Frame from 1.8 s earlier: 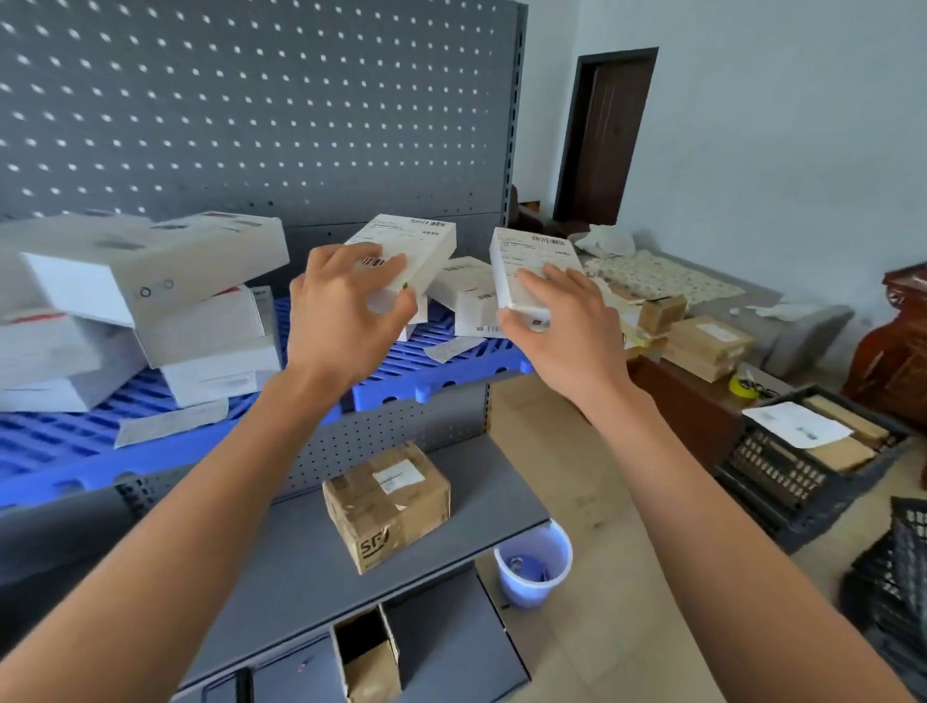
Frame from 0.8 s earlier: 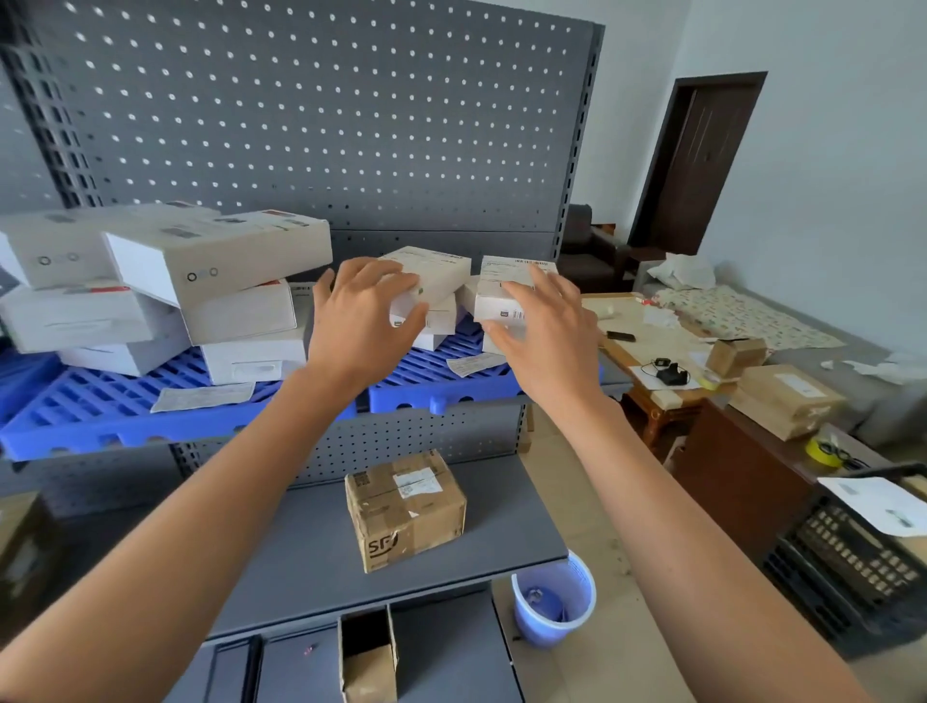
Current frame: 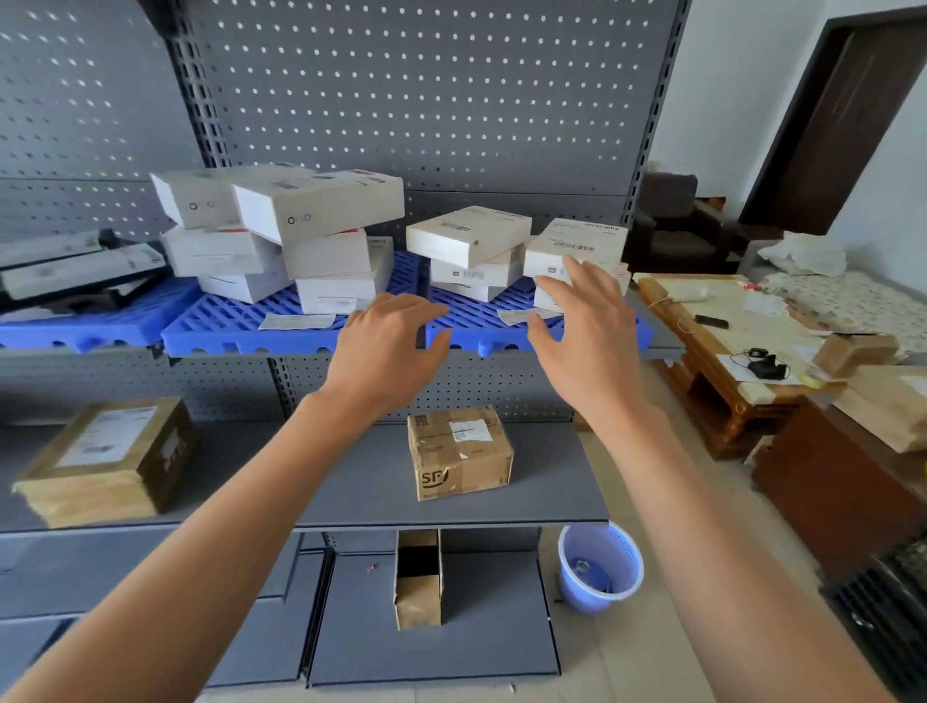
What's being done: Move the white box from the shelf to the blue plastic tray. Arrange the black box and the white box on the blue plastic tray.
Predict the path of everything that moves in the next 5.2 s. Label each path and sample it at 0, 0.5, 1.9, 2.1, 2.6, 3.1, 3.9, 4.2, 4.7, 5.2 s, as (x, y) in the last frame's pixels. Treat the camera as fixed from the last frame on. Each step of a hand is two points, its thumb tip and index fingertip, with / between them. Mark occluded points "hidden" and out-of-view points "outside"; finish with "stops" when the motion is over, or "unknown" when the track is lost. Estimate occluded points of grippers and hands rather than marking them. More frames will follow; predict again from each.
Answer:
black box with white label: (80, 275) (80, 275) (95, 269) (105, 263) (117, 259) (123, 256) (127, 253) stops
left hand: (443, 331)/(440, 307) (201, 379)/(212, 347) outside outside/(1, 265) (33, 287)/(42, 256) (60, 289)/(65, 255) (60, 287)/(63, 253) (68, 284)/(73, 253) (73, 287)/(77, 256) (76, 284)/(78, 254)
right hand: (537, 315)/(545, 282) (298, 374)/(309, 347) outside/(52, 271) (36, 298)/(68, 267) (85, 283)/(94, 260) (113, 278)/(109, 254) (119, 289)/(123, 255) (118, 278)/(126, 250) (125, 285)/(127, 251) (117, 289)/(127, 254)

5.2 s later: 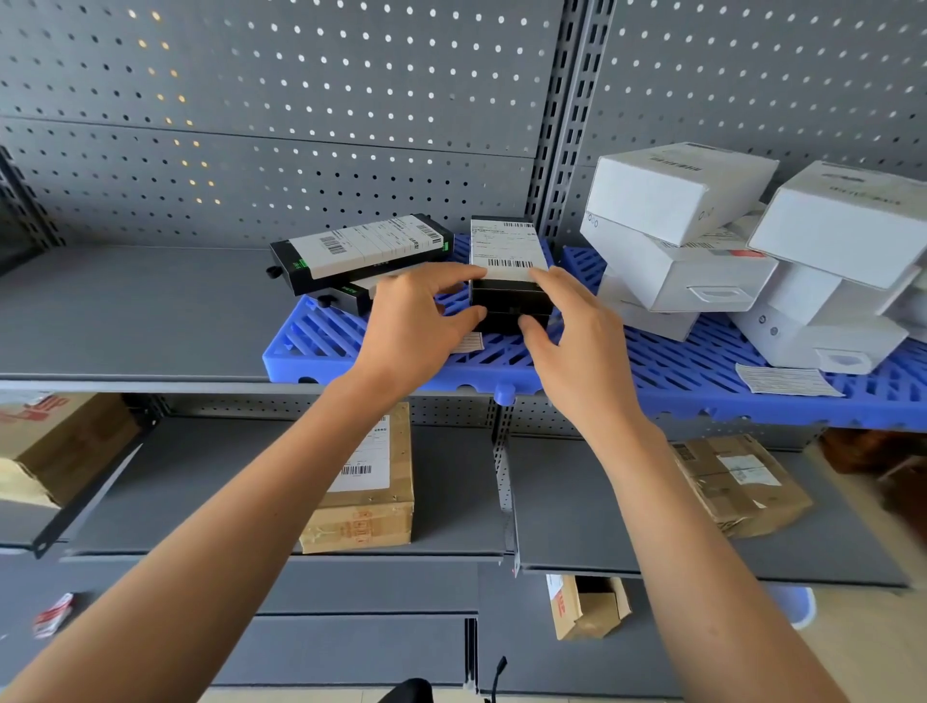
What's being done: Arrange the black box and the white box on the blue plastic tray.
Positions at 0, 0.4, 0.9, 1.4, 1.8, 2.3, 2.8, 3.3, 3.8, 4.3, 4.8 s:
black box with white label: (353, 293) (353, 293) (353, 293) (353, 293) (353, 293) (353, 293) (346, 292) (354, 295) (353, 298) (355, 300) (375, 307)
left hand: (477, 308)/(479, 266) (475, 300)/(482, 272) (381, 278)/(394, 256) (265, 232)/(283, 213) (261, 246)/(283, 256) (276, 258)/(306, 242) (301, 270)/(315, 236) (304, 281)/(316, 236) (303, 278)/(309, 242) (306, 286)/(311, 247) (327, 292)/(327, 252)
right hand: (528, 318)/(536, 269) (543, 322)/(536, 270) (496, 308)/(461, 255) (348, 289)/(353, 252) (296, 291)/(344, 248) (285, 279)/(342, 266) (344, 278)/(368, 245) (355, 292)/(379, 243) (361, 294)/(387, 243) (368, 297)/(381, 246) (397, 295)/(401, 246)

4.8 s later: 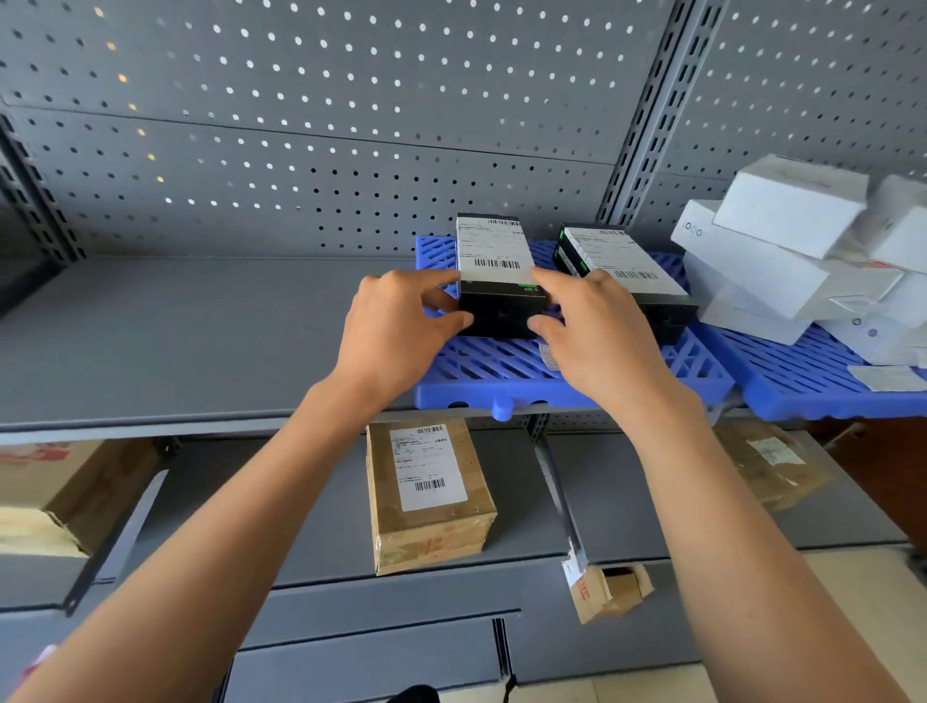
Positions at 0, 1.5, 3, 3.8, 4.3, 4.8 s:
thick white box: (792, 204) (792, 204) (803, 201) (809, 204) (819, 208) (809, 211)
white box with hang tab: (782, 267) (782, 267) (782, 267) (782, 267) (772, 282) (773, 285)
thick white box: (897, 222) (897, 222) outside outside stops
left hand: (465, 310)/(458, 267) (535, 338)/(517, 304) (867, 290)/(819, 183) (850, 274)/(830, 191) (861, 272)/(826, 182) (834, 278)/(836, 209)
right hand: (536, 311)/(533, 259) (607, 344)/(595, 304) (909, 332)/outside (919, 346)/outside (881, 331)/(912, 248) (880, 325)/(913, 238)

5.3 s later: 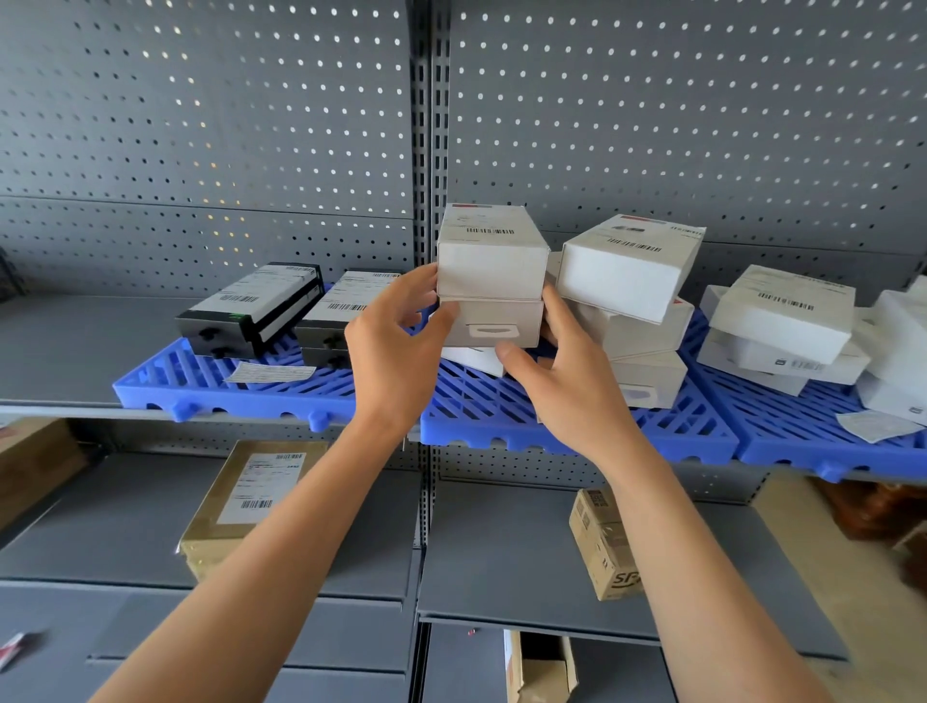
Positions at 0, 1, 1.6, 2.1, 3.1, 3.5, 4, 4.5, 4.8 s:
left hand: (447, 304)/(440, 266) (437, 311)/(434, 279) (451, 329)/(445, 280) (459, 348)/(436, 297) (447, 332)/(455, 289) (449, 331)/(454, 291) (453, 339)/(434, 280) (445, 344)/(437, 283) (444, 350)/(437, 280)
right hand: (505, 344)/(524, 272) (496, 349)/(531, 279) (486, 349)/(502, 295) (501, 361)/(515, 307) (492, 359)/(521, 296) (491, 360)/(520, 296) (490, 357)/(524, 290) (495, 357)/(516, 288) (495, 354)/(510, 291)

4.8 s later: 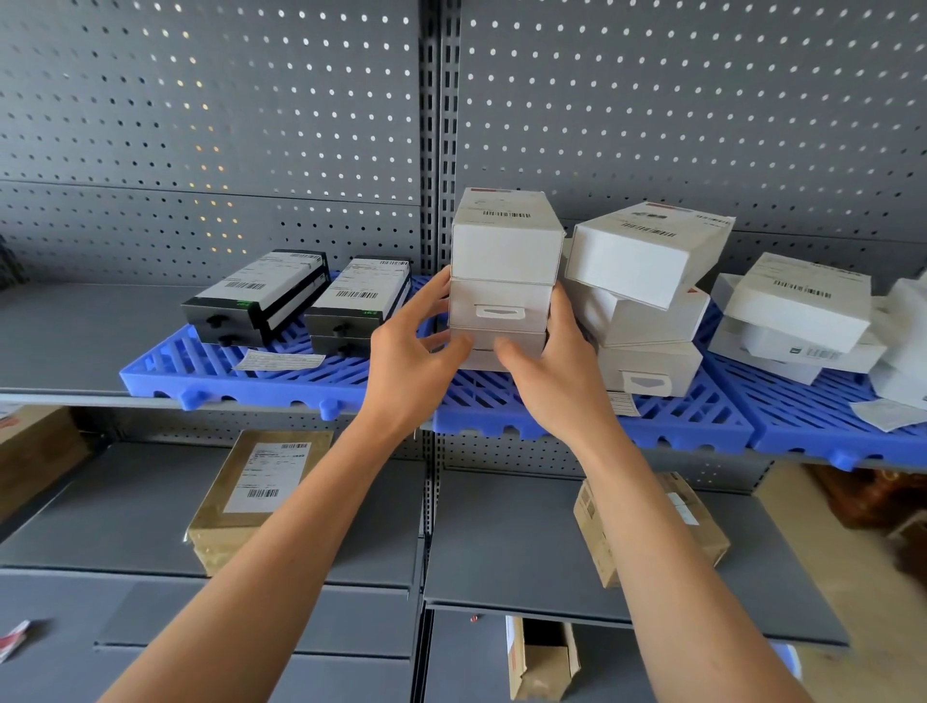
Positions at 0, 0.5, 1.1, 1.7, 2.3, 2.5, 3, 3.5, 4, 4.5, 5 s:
left hand: (457, 337)/(450, 267) (458, 336)/(446, 267) (454, 340)/(448, 275) (469, 371)/(469, 329) (611, 341)/(592, 288) (632, 327)/(607, 272) (621, 334)/(600, 263) (635, 316)/(591, 239) (594, 321)/(595, 244) (624, 292)/(614, 242) (632, 302)/(625, 267)
right hand: (508, 341)/(524, 278) (513, 349)/(528, 280) (513, 353)/(534, 283) (550, 385)/(586, 319) (685, 350)/(714, 285) (686, 325)/(728, 258) (661, 297)/(713, 233) (718, 292)/(734, 235) (708, 284)/(694, 238) (696, 296)/(685, 255) (673, 351)/(700, 270)

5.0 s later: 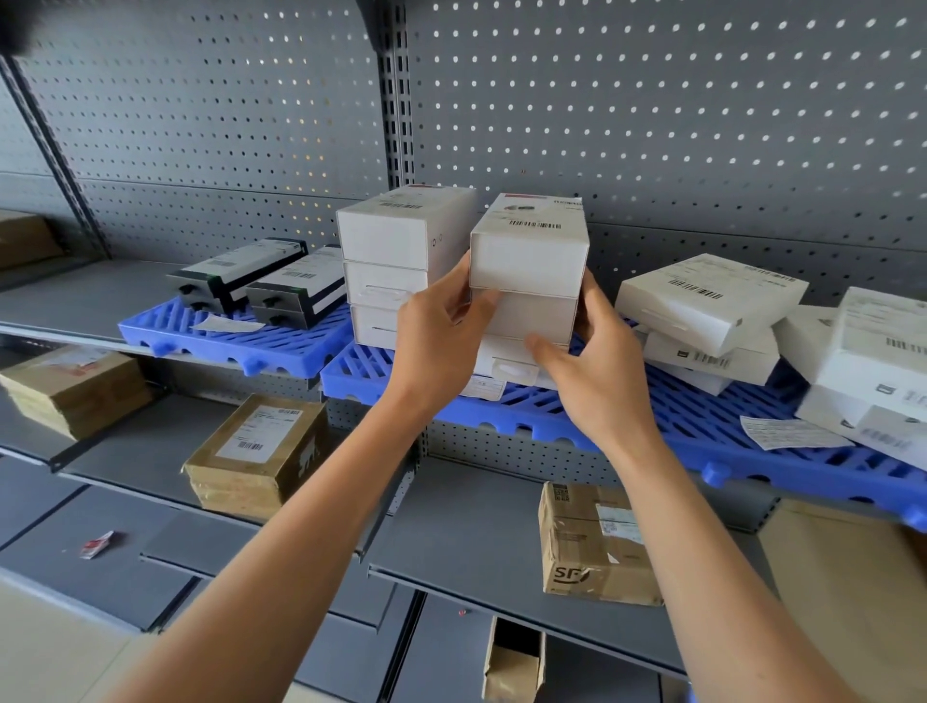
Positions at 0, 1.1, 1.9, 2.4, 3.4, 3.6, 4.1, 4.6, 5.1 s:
left hand: (486, 288)/(490, 255) (482, 341)/(480, 259) (494, 330)/(481, 243) (497, 313)/(483, 235) (514, 354)/(523, 322) (605, 375)/(607, 334) (661, 359)/(633, 289) (657, 340)/(669, 304) (676, 347)/(664, 283)
right hand: (532, 340)/(565, 262) (553, 352)/(582, 284) (554, 344)/(575, 278) (550, 336)/(557, 290) (650, 362)/(668, 312) (689, 391)/(711, 335) (707, 404)/(744, 325) (727, 379)/(762, 315) (736, 377)/(797, 306)

